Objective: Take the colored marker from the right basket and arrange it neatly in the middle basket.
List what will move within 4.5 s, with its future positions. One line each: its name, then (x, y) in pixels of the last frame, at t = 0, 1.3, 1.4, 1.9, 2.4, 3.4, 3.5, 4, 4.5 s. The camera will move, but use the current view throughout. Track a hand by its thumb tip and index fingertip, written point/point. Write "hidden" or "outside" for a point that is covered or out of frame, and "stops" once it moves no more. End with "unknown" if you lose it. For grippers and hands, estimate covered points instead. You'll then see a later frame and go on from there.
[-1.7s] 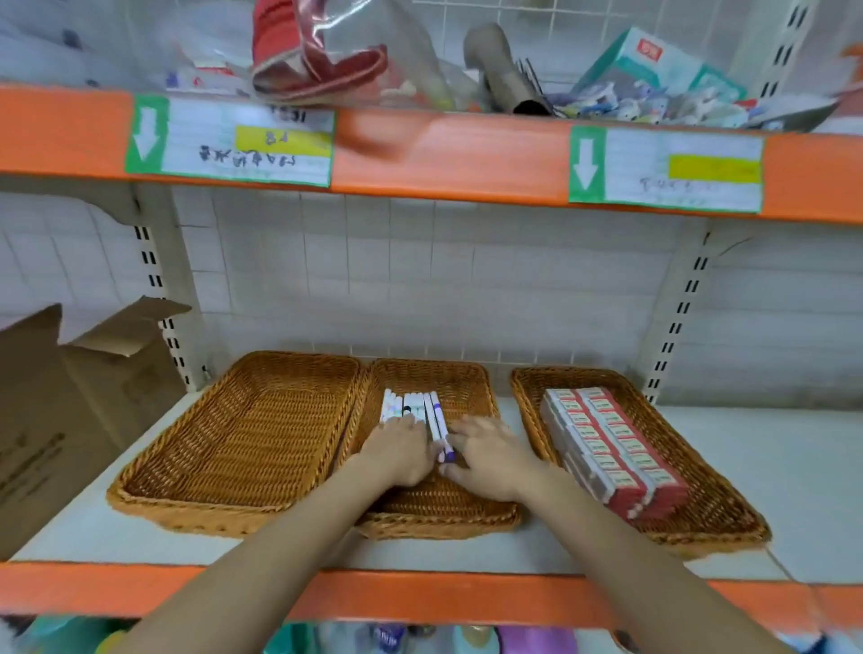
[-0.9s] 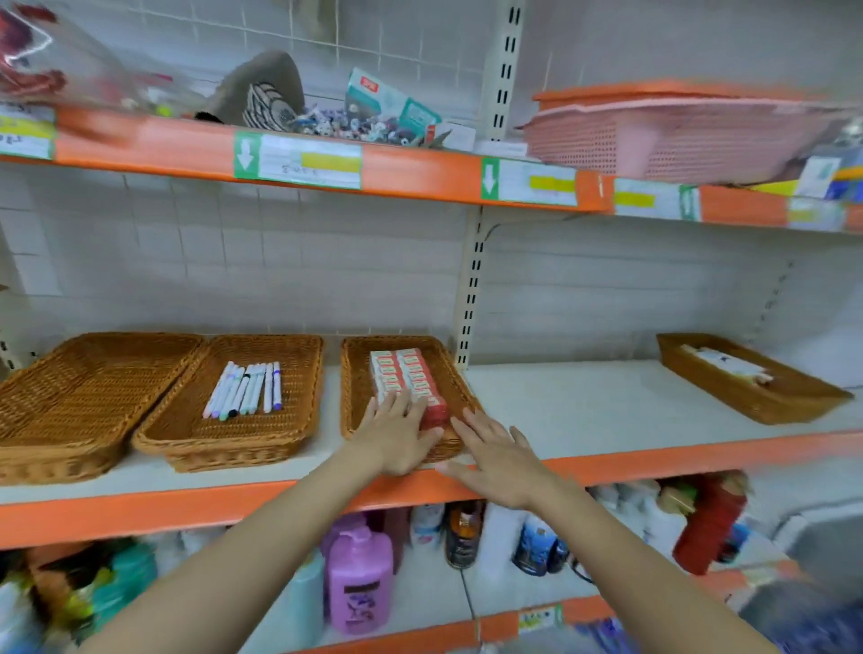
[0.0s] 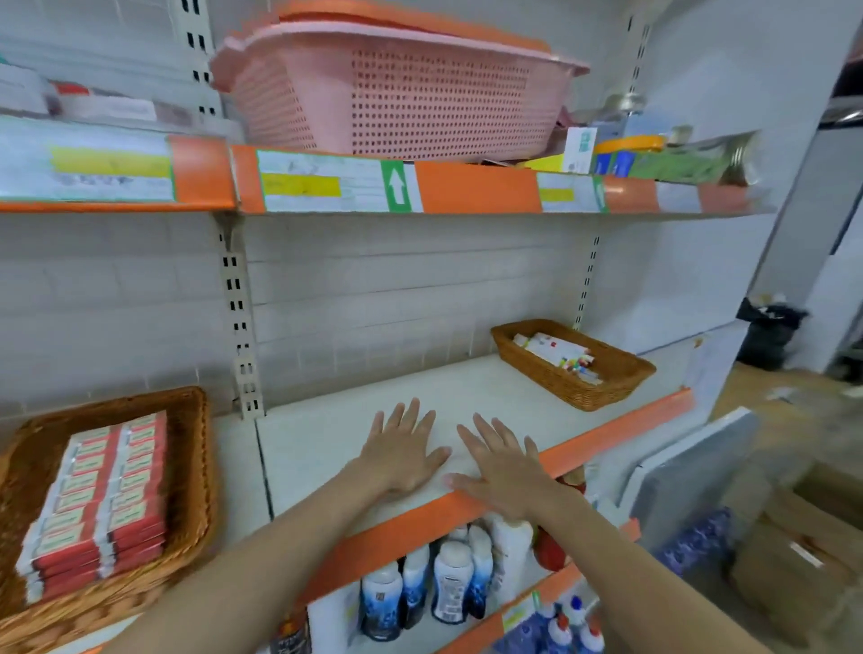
white marker with yellow band: hidden hidden hidden hidden (560, 313) (344, 481) (310, 494) (96, 494) outside
white marker with red band: hidden hidden hidden (558, 343) (553, 329) (364, 464) (332, 475) (147, 462) outside
left hand: (448, 443)/(431, 404) (555, 345)/(530, 337) (554, 343)/(526, 335) (550, 343)/(523, 342) (548, 313)/(543, 325) (327, 497)/(309, 508) (293, 514)/(278, 526) (88, 491)/(77, 512) outside
right hand: (445, 472)/(457, 420) (574, 350)/(569, 335) (571, 348)/(564, 338) (565, 352)/(578, 346) (566, 334)/(558, 332) (397, 477)/(374, 467) (366, 487)/(341, 475) (165, 474)/(141, 455) outside

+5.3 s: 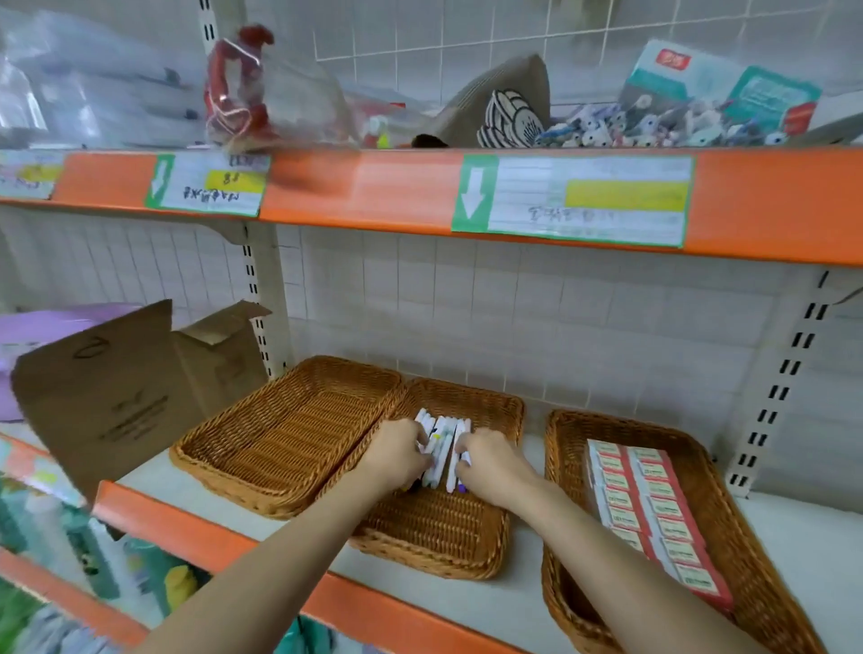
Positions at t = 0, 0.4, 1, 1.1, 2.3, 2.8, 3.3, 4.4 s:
white marker with yellow band: (429, 442) (422, 440) (412, 437) (412, 437) hidden hidden hidden hidden
left hand: (433, 453)/(424, 437) (439, 437)/(430, 427) (491, 479)/(486, 444) (510, 487)/(506, 447) outside outside unknown
right hand: (462, 456)/(457, 448) (467, 458)/(477, 454) (462, 504)/(496, 455) (478, 520)/(515, 465) outside outside unknown

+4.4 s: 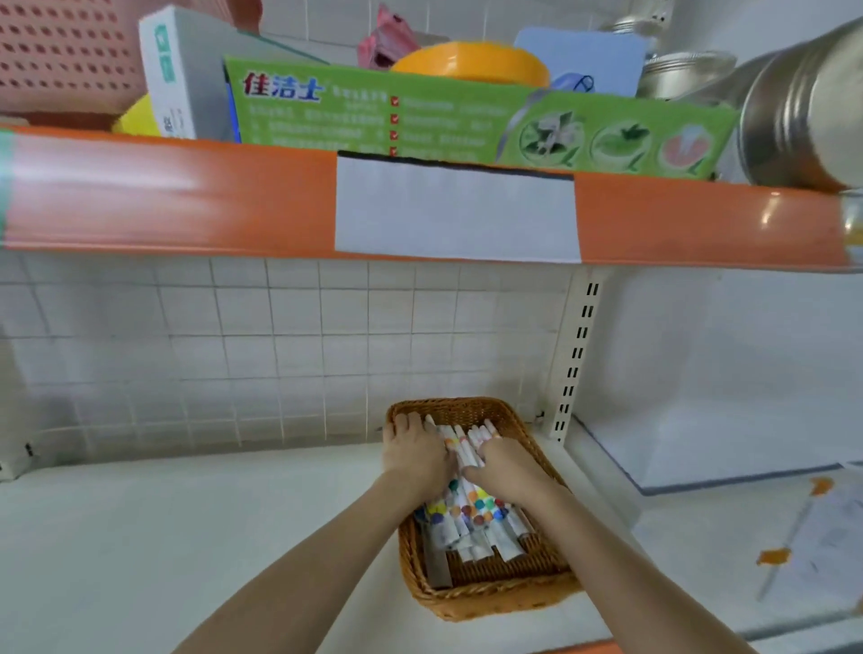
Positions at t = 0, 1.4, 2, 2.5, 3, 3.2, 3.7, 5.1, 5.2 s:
white marker with green band: hidden (225, 502) outside outside outside outside outside hidden hidden
white marker with pink band: hidden (290, 495) outside outside outside outside outside outside outside
left hand: (451, 443)/(421, 421) (214, 528)/(192, 554) outside outside outside outside outside outside outside
right hand: (461, 462)/(486, 479) (294, 523)/(291, 502) outside outside outside outside outside outside outside

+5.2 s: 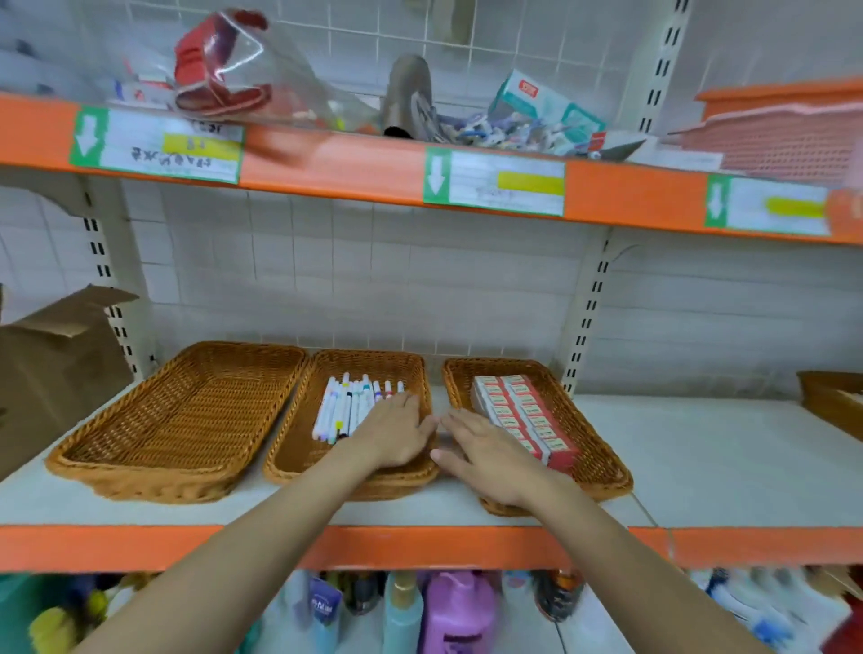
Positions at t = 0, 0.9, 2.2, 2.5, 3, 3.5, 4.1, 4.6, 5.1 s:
white marker with gray band: hidden hidden hidden hidden hidden hidden outside outside (773, 461)
white marker with yellow band: hidden hidden hidden hidden hidden hidden outside outside (796, 460)
left hand: (436, 413)/(416, 395) (721, 474)/(690, 427) outside outside outside/(848, 394) outside/(852, 410) outside outside (778, 472)/(763, 480)
right hand: (432, 450)/(439, 408) (735, 510)/(734, 453) outside outside outside outside outside outside (812, 480)/(770, 457)

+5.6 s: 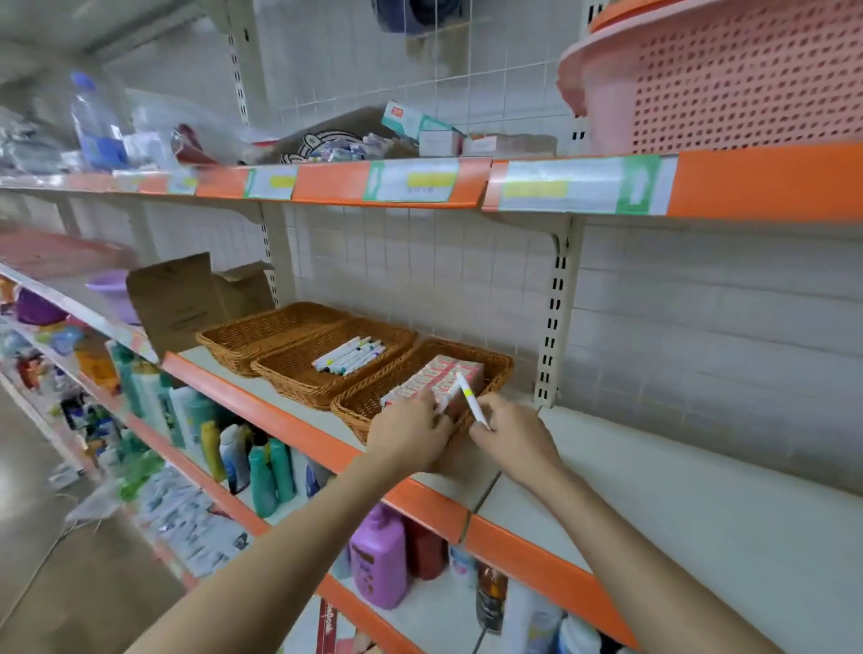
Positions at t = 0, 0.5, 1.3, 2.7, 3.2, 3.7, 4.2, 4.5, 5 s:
white marker with gray band: (446, 398) (350, 346) (337, 332) hidden hidden hidden hidden hidden hidden
white marker with yellow band: (472, 401) (378, 359) (361, 335) (372, 349) hidden hidden hidden hidden hidden
left hand: (445, 404)/(429, 407) (341, 350)/(336, 360) (335, 342)/(327, 346) (353, 366)/(370, 349) (351, 362)/(370, 346) (374, 428)/(401, 393) (508, 485)/(536, 440) (629, 546)/(657, 496) outside
right hand: (474, 421)/(471, 405) (377, 374)/(382, 365) (361, 346)/(364, 348) (354, 367)/(372, 355) (329, 362)/(364, 348) (344, 443)/(392, 408) (486, 510)/(546, 473) (617, 581)/(697, 541) outside

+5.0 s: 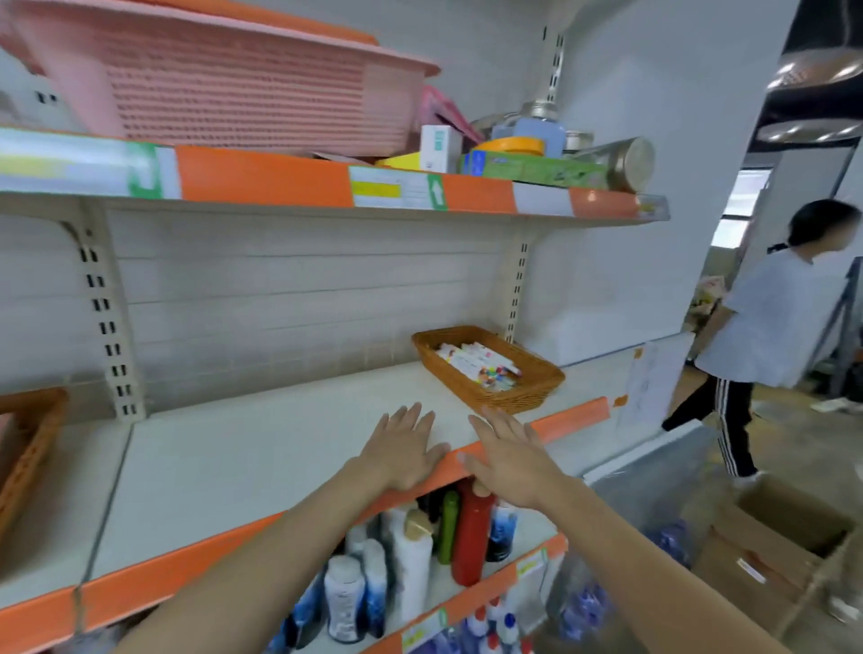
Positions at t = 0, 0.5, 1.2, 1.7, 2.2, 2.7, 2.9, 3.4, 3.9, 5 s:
white marker with yellow band: hidden hidden hidden hidden (472, 352) (419, 359) (355, 388) (80, 541) outside outside
white marker with yellow band: hidden hidden hidden hidden (477, 344) (431, 356) (380, 378) (145, 502) outside outside
left hand: (446, 439)/(432, 405) (492, 388)/(470, 367) (479, 352)/(457, 335) (471, 363)/(445, 354) (463, 355)/(454, 359) (417, 360)/(404, 377) (349, 394)/(337, 412) (49, 568)/(34, 615) outside outside
right hand: (459, 449)/(469, 409) (499, 395)/(501, 369) (481, 355)/(477, 337) (465, 366)/(466, 365) (476, 356)/(479, 360) (441, 366)/(435, 362) (393, 390)/(387, 386) (167, 518)/(165, 502) outside outside

